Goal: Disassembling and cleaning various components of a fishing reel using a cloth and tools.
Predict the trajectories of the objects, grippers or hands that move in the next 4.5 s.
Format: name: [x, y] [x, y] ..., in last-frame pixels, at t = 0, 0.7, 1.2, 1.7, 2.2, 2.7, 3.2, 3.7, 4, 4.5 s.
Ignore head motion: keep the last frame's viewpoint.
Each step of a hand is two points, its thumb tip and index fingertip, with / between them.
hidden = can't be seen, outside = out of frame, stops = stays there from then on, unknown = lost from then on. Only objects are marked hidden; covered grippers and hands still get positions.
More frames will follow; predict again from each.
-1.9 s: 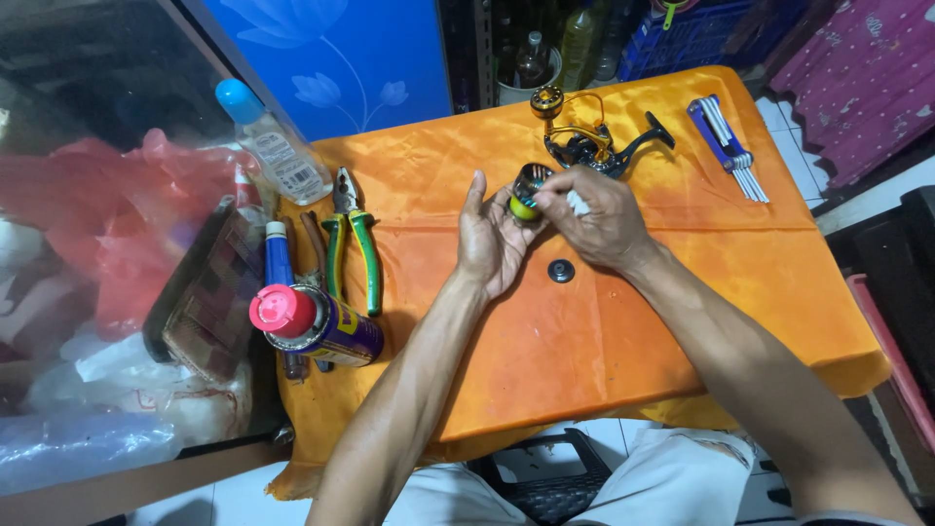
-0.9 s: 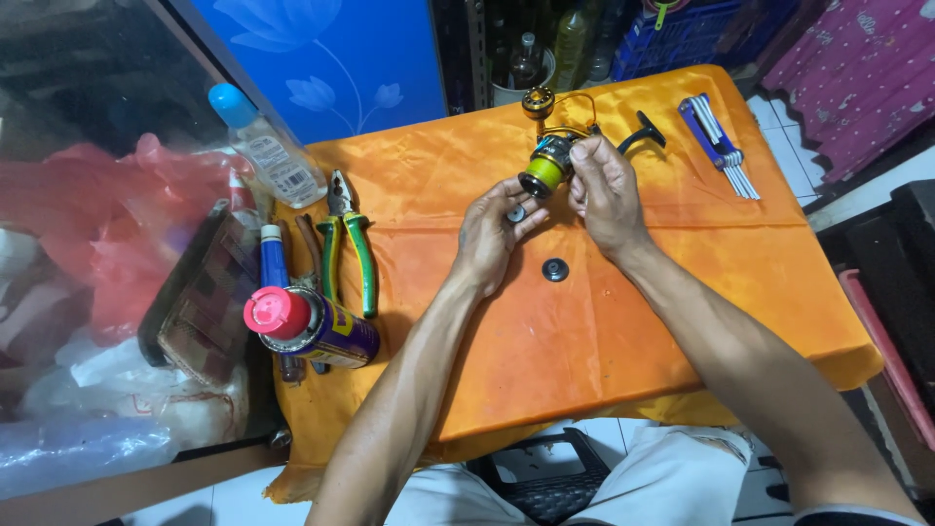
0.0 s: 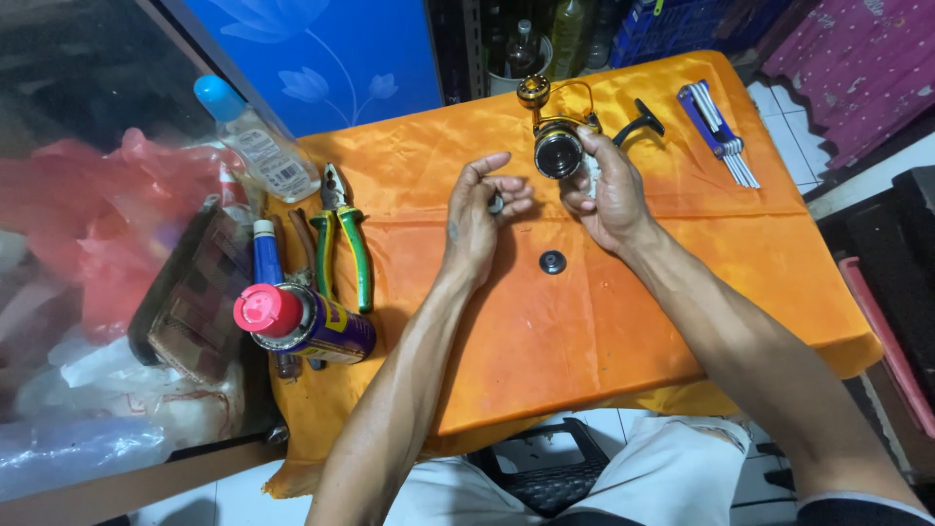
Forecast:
reel spool with yellow-green line: [558, 150] [552, 152] [529, 181] [429, 156] [428, 155] [441, 158] [439, 157] [440, 156] [465, 158] [482, 168]
crumpled white tissue: [590, 175] [588, 173] [568, 194] [574, 162] [579, 165] [603, 177] [626, 189] [648, 200] [599, 163] [529, 168]
small grey and black washers: [497, 203] [499, 213] [501, 222] stops
left hand: [489, 188]/[506, 158] [509, 225]/[518, 156] [561, 209]/[526, 140] [441, 163]/[409, 131] [441, 160]/[414, 129] [454, 165]/[428, 131] [454, 161]/[424, 129] [460, 159]/[428, 128] [493, 161]/[451, 123] [514, 180]/[477, 135]
right hand: [581, 127]/[572, 151] [579, 127]/[569, 144] [546, 157]/[537, 164] [570, 164]/[549, 142] [543, 165]/[539, 159] [537, 351]/[543, 314] [588, 281]/[611, 244] [614, 206]/[622, 201] [600, 162]/[572, 137] [527, 169]/[508, 139]

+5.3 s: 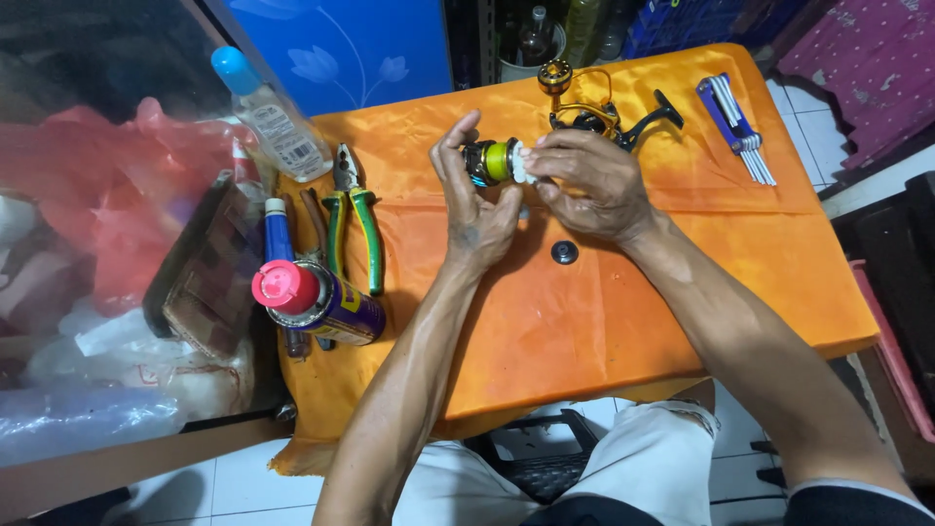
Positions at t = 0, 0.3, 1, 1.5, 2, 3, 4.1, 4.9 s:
reel spool with yellow-green line: [491, 162] [484, 172] [484, 166] [471, 180] [477, 178] [474, 182] [490, 187] [484, 183]
crumpled white tissue: [522, 162] [511, 170] [505, 173] [507, 178] [502, 171] [537, 158] [519, 192] [496, 186]
left hand: [511, 188]/[476, 117] [448, 163]/[456, 127] [442, 156]/[440, 127] [422, 154]/[459, 134] [431, 154]/[453, 147] [425, 151]/[475, 144] [446, 155]/[479, 169] [432, 148]/[487, 154]
right hand: [535, 180]/[525, 169] [518, 187]/[504, 178] [521, 175]/[516, 172] [521, 193]/[510, 178] [502, 204]/[494, 185] [554, 159]/[547, 155] [508, 206]/[508, 198] [504, 205]/[492, 189]

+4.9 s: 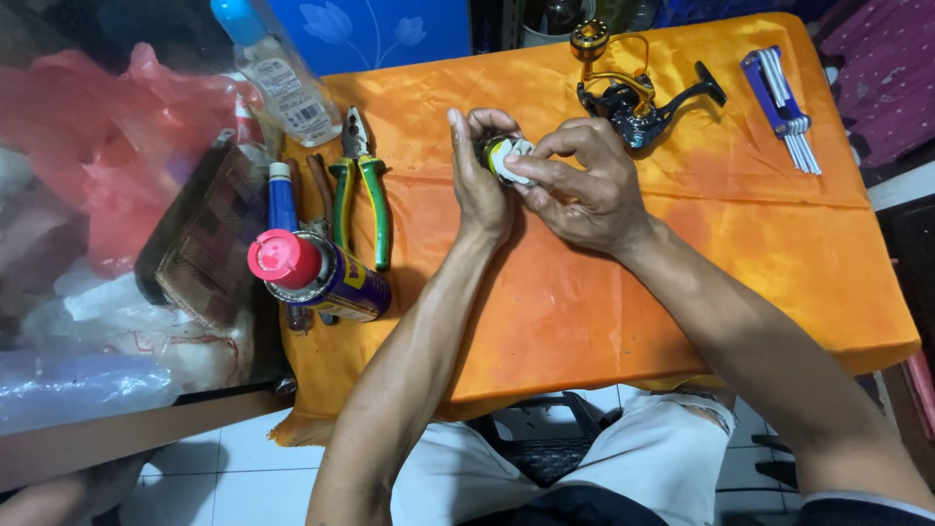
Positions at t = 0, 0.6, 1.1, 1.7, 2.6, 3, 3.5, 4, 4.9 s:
crumpled white tissue: [516, 161] [543, 150] [521, 153] [547, 146] [549, 151] [535, 163] [523, 169] [525, 161] [579, 123]
left hand: [448, 115]/[507, 124] [471, 126]/[496, 138] [452, 116]/[490, 132] [505, 133]/[508, 146] [484, 124]/[510, 121] [498, 132]/[518, 127] [490, 132]/[509, 135] [476, 138]/[492, 141] [478, 129]/[503, 130]
right hand: [524, 182]/[511, 163] [533, 163]/[528, 146] [533, 171]/[515, 160] [548, 156]/[531, 154] [553, 169]/[566, 150] [542, 175]/[533, 158] [536, 193]/[516, 177] [536, 176]/[520, 157] [596, 124]/[583, 123]

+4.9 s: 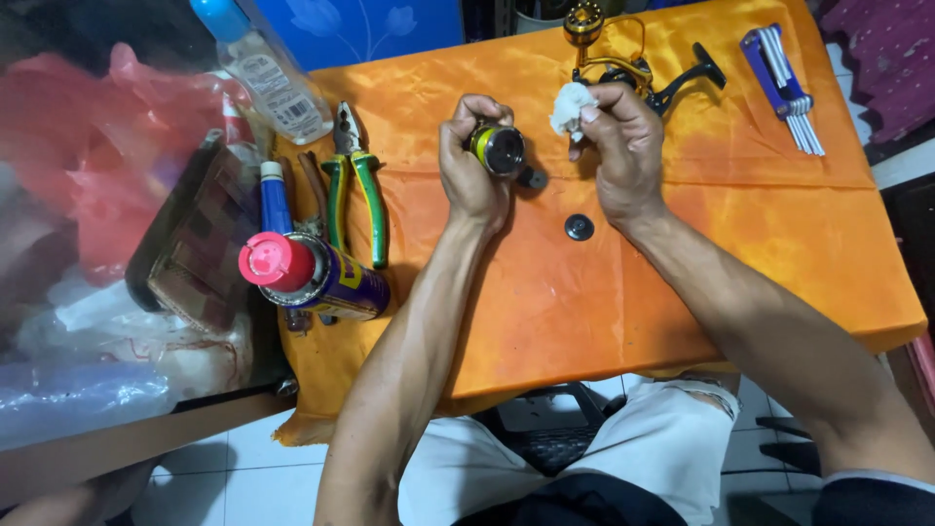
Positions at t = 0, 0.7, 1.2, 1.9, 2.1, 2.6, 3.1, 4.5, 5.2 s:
reel spool with yellow-green line: [497, 148] [486, 146] [494, 146] [486, 144] [484, 142] [508, 153] [487, 136] [515, 102] [511, 90]
crumpled white tissue: [571, 110] [542, 123] [524, 153] [518, 145] [512, 135] [545, 156] [557, 113] [560, 97] [562, 97]
left hand: [468, 120]/[493, 120] [470, 118]/[495, 106] [469, 122]/[499, 112] [452, 125]/[485, 118] [450, 132]/[475, 123] [477, 131]/[500, 120] [459, 111]/[486, 90] [496, 105]/[509, 65] [506, 105]/[496, 63]
right hand: [588, 110]/[575, 109] [563, 131]/[572, 111] [543, 150]/[517, 152] [520, 159]/[506, 150] [516, 159]/[510, 147] [535, 169]/[537, 159] [568, 129]/[565, 113] [576, 112]/[575, 96] [576, 105]/[561, 78]

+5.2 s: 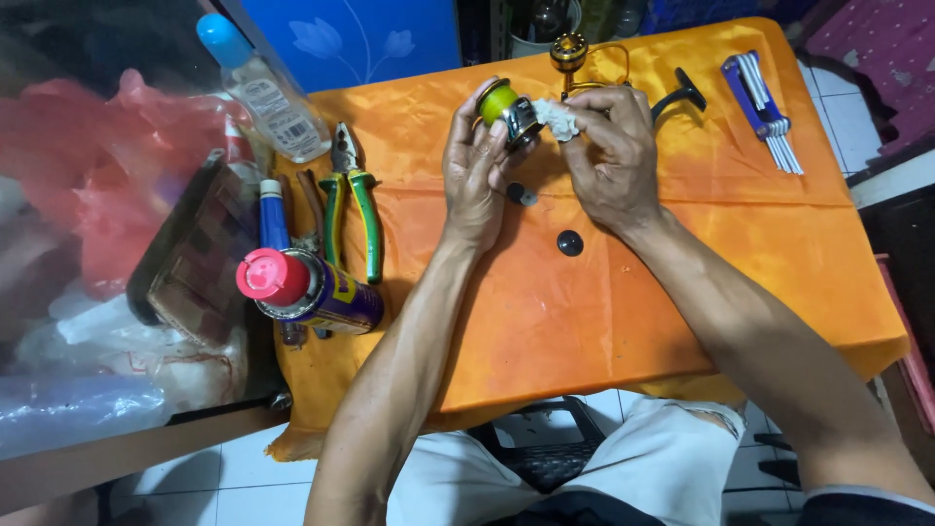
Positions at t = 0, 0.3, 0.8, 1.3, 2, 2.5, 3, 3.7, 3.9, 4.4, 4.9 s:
reel spool with yellow-green line: [508, 113] [493, 111] [514, 125] [527, 136] [495, 148] [522, 153] [516, 151] [538, 151] [508, 137] [508, 127] [534, 135]
crumpled white tissue: [557, 120] [562, 119] [555, 128] [556, 126] [558, 124] [539, 150] [555, 156] [571, 162] [570, 138] [542, 136] [564, 141]
left hand: [503, 127]/[494, 87] [474, 116]/[479, 114] [527, 134]/[508, 86] [545, 147]/[518, 90] [463, 113]/[524, 149] [497, 123]/[519, 131] [494, 129]/[507, 126] [548, 147]/[534, 124] [484, 134]/[497, 108] [496, 138]/[495, 99] [533, 146]/[533, 91]
right hand: [570, 128]/[556, 102] [573, 125]/[565, 98] [556, 152]/[543, 135] [561, 156]/[560, 164] [574, 136]/[559, 129] [545, 174]/[535, 163] [537, 168]/[526, 161] [575, 151]/[563, 148] [593, 130]/[572, 129] [549, 159]/[549, 147] [563, 128]/[563, 120]

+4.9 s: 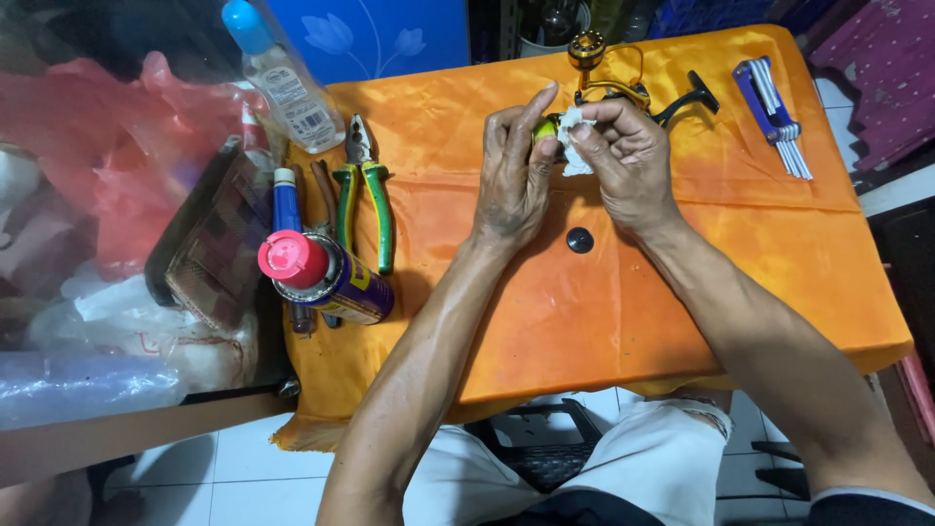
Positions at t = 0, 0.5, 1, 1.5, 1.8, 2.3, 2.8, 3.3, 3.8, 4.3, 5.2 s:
reel spool with yellow-green line: [548, 133] [562, 137] [537, 119] [526, 116] [527, 118] [535, 129] [556, 131] [548, 127] [555, 132] [543, 121] [554, 138]
crumpled white tissue: [576, 140] [587, 137] [561, 137] [580, 110] [568, 123] [565, 136] [588, 120] [581, 119] [588, 126] [583, 126] [584, 136]
left hand: [547, 144]/[548, 90] [564, 155]/[559, 95] [520, 132]/[516, 78] [511, 130]/[502, 77] [519, 132]/[510, 78] [539, 138]/[524, 94] [571, 149]/[547, 91] [563, 144]/[537, 109] [577, 154]/[545, 112] [551, 139]/[527, 106] [537, 127]/[542, 144]
right hand: [575, 127]/[575, 119] [580, 117]/[587, 113] [557, 150]/[563, 139] [587, 128]/[597, 85] [585, 130]/[583, 103] [562, 141]/[567, 129] [596, 103]/[589, 118] [580, 118]/[583, 108] [588, 115]/[584, 129] [579, 127]/[570, 112] [571, 137]/[574, 141]

